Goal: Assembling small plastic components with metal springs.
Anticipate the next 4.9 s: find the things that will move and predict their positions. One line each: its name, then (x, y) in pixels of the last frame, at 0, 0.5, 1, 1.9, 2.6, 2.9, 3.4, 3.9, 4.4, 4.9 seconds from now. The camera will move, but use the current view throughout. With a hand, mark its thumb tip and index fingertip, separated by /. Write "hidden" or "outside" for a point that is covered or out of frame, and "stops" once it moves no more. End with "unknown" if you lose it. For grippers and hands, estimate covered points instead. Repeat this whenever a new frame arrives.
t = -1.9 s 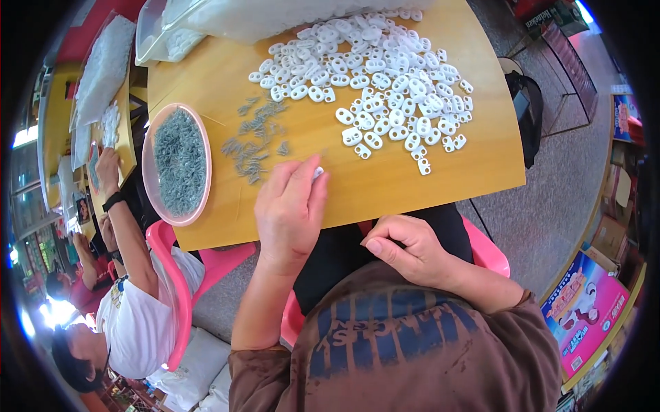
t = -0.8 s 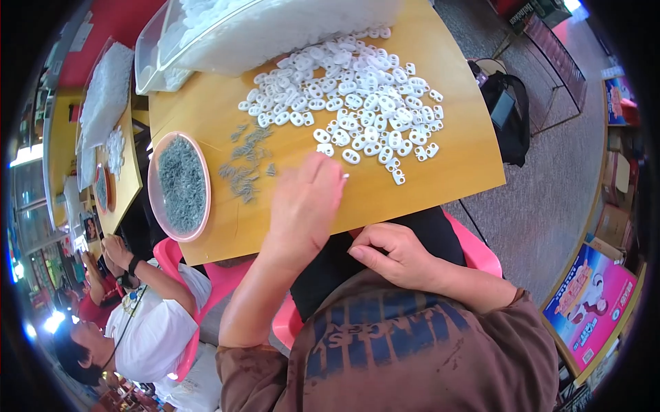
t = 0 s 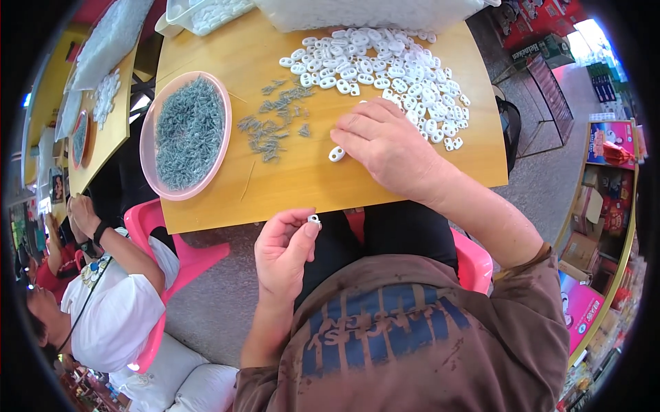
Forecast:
white plastic cord-lock plunger: (315, 220) (300, 233) (325, 261) (348, 250) (353, 248) (346, 237) (339, 234) (341, 231) (337, 229) (342, 226)
small metal spring: hidden hidden (362, 231) (361, 253) (358, 245) (357, 241) (348, 240) (348, 234) (348, 228) hidden
left hand: (311, 225)/(308, 209) (288, 238)/(292, 211) (320, 270)/(315, 240) (339, 258)/(338, 234) (341, 252)/(352, 233) (340, 247)/(341, 224) (335, 244)/(332, 220) (336, 241)/(334, 222) (330, 235)/(329, 215) (340, 239)/(335, 214)
right hand: (357, 149)/(342, 135) (350, 152)/(334, 139) (374, 230)/(363, 187) (373, 251)/(362, 216) (374, 245)/(361, 218) (365, 240)/(357, 211) (359, 243)/(354, 212) (356, 232)/(354, 218) (360, 242)/(353, 211) (361, 229)/(359, 227)

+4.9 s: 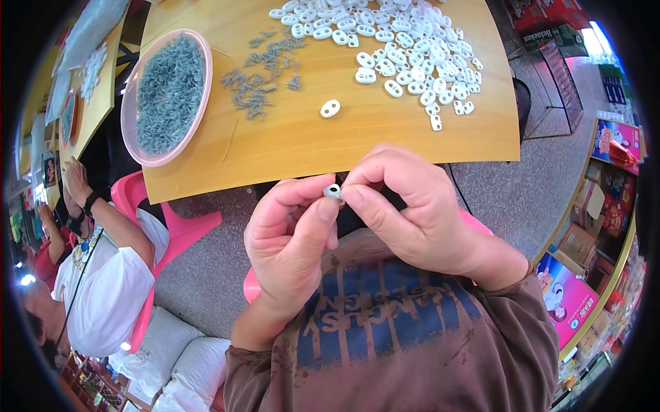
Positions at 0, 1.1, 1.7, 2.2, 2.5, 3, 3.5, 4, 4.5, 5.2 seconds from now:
white plastic cord-lock plunger: (332, 193) (294, 199) (302, 212) (328, 218) (332, 218) (330, 214) (337, 207) (337, 209) (344, 216) (343, 219)
white oval cord-lock housing: (330, 108) hidden (362, 166) (368, 198) (362, 206) (358, 205) (350, 204) (351, 199) (354, 204) (351, 205)
small metal spring: hidden (304, 193) (315, 207) (344, 213) (348, 215) (346, 211) hidden hidden hidden hidden
left hand: (329, 207)/(323, 178) (285, 207)/(284, 183) (291, 221)/(290, 191) (321, 229)/(318, 195) (324, 228)/(323, 199) (325, 221)/(322, 198) (332, 219)/(327, 194) (332, 224)/(318, 189) (336, 232)/(330, 203) (336, 234)/(319, 214)
right hand: (354, 197)/(352, 193) (342, 115)/(326, 100) (381, 158)/(342, 140) (385, 188)/(361, 171) (377, 200)/(360, 184) (373, 203)/(355, 191) (367, 208)/(347, 195) (370, 211)/(339, 185) (377, 217)/(355, 195) (371, 220)/(358, 199)

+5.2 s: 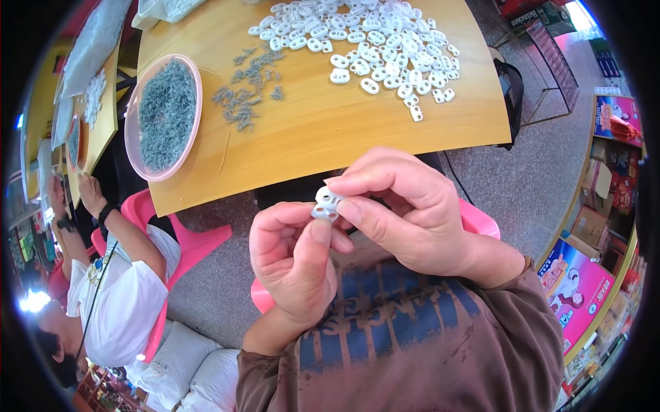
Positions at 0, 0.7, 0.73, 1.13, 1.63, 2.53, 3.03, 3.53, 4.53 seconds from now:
white plastic cord-lock plunger: (324, 212) (323, 210) (323, 210) (336, 220) (341, 235) (339, 252) (342, 263) (351, 267) (350, 272)
white oval cord-lock housing: (329, 198) (329, 199) (329, 199) (335, 207) (338, 220) (338, 242) (341, 253) (348, 259) (349, 267)
left hand: (319, 227)/(300, 209) (320, 222)/(304, 205) (321, 222)/(305, 205) (339, 231)/(311, 199) (350, 247)/(315, 193) (343, 264)/(321, 224) (342, 278)/(319, 233) (347, 282)/(326, 242) (357, 278)/(345, 254)
right hand: (350, 210)/(333, 190) (351, 210)/(333, 192) (352, 211)/(333, 193) (358, 209)/(338, 195) (355, 226)/(337, 212) (349, 260)/(332, 231) (359, 280)/(338, 243) (361, 289)/(343, 248) (364, 291)/(351, 265)

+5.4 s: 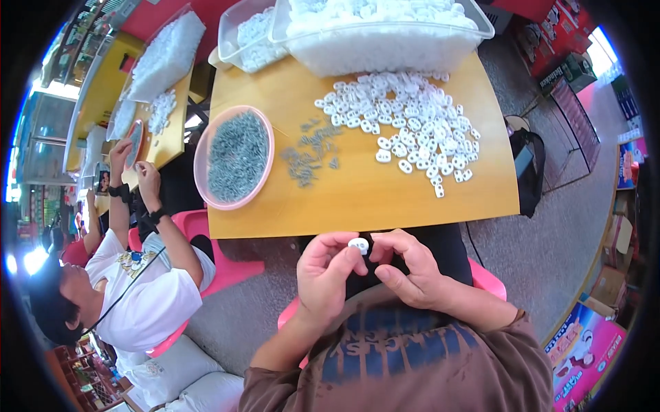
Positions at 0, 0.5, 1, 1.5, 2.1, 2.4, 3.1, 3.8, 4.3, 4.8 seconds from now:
white plastic cord-lock plunger: (358, 249) (272, 81) hidden hidden hidden hidden hidden hidden hidden hidden
white oval cord-lock housing: (358, 243) (273, 76) hidden hidden hidden hidden hidden hidden hidden hidden
white two-hole cord lock: (384, 156) (384, 156) (384, 156) (383, 157) (410, 215) (412, 224) (388, 236) (390, 262) (384, 268) (386, 270)
left hand: (354, 252)/(354, 237) (259, 82)/(262, 85) (295, 106)/(290, 96) (382, 164)/(380, 152) (405, 222)/(407, 206) (397, 234)/(395, 217) (380, 235)/(380, 231) (388, 269)/(374, 278) (378, 254)/(374, 276) (373, 266)/(372, 283)
right hand: (379, 271)/(373, 240) (386, 239)/(381, 230) (384, 237)/(379, 229) (386, 241)/(381, 234) (424, 217)/(408, 214) (416, 228)/(411, 227) (395, 243)/(397, 239) (392, 273)/(395, 270) (387, 263)/(388, 273) (384, 283)/(378, 257)

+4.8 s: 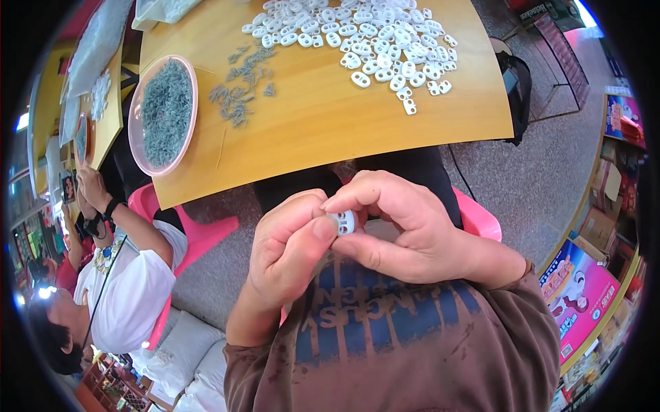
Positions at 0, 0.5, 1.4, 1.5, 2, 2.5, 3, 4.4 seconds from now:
white two-hole cord lock: (343, 222) (349, 233) (353, 220) (352, 216) (297, 159) outside hidden hidden
white oval cord-lock housing: (351, 61) (351, 61) (351, 61) (351, 61) (351, 61) (351, 61) (351, 61) (355, 191)
left hand: (325, 219)/(329, 239) (331, 229)/(337, 249) (335, 218)/(345, 230) (333, 214)/(343, 228) (281, 158)/(291, 172) outside (328, 74)/(325, 64) (345, 208)/(339, 179)
right hand: (342, 242)/(327, 208) (353, 255)/(333, 224) (359, 240)/(343, 210) (358, 235)/(342, 206) (357, 194)/(342, 159) (362, 165)/(350, 154) (355, 165)/(347, 152) (372, 202)/(366, 180)

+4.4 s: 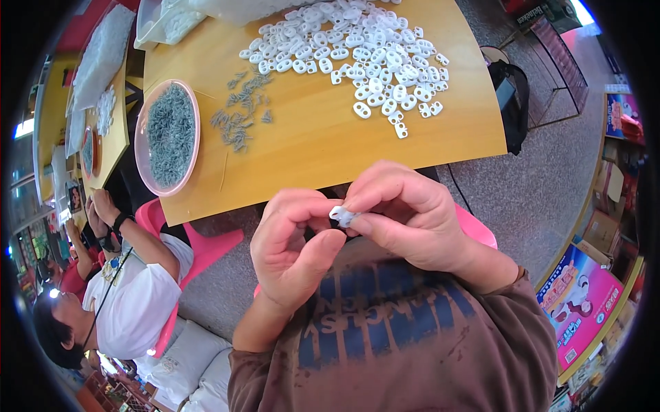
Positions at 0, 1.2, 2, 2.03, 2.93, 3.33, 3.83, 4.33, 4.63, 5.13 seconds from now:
white oval cord-lock housing: (343, 217) (333, 118) (333, 118) (333, 118) hidden hidden hidden hidden hidden hidden
white plastic cord-lock plunger: (336, 213) (302, 205) (289, 201) (290, 202) (313, 208) (311, 209) (305, 207) (307, 207) (301, 207) (295, 204)
left hand: (337, 231)/(330, 205) (302, 212)/(301, 209) (288, 208)/(282, 200) (288, 209)/(281, 201) (310, 216)/(307, 209) (307, 215)/(304, 210) (301, 213)/(300, 204) (301, 214)/(303, 200) (296, 214)/(298, 199) (292, 209)/(290, 205)
right hand: (360, 226)/(353, 208) (322, 204)/(310, 191) (299, 203)/(293, 196) (299, 203)/(293, 195) (287, 151)/(267, 107) (280, 172)/(269, 110) (290, 152)/(281, 99) (273, 133)/(256, 115) (271, 124)/(257, 112) (264, 112)/(267, 110)

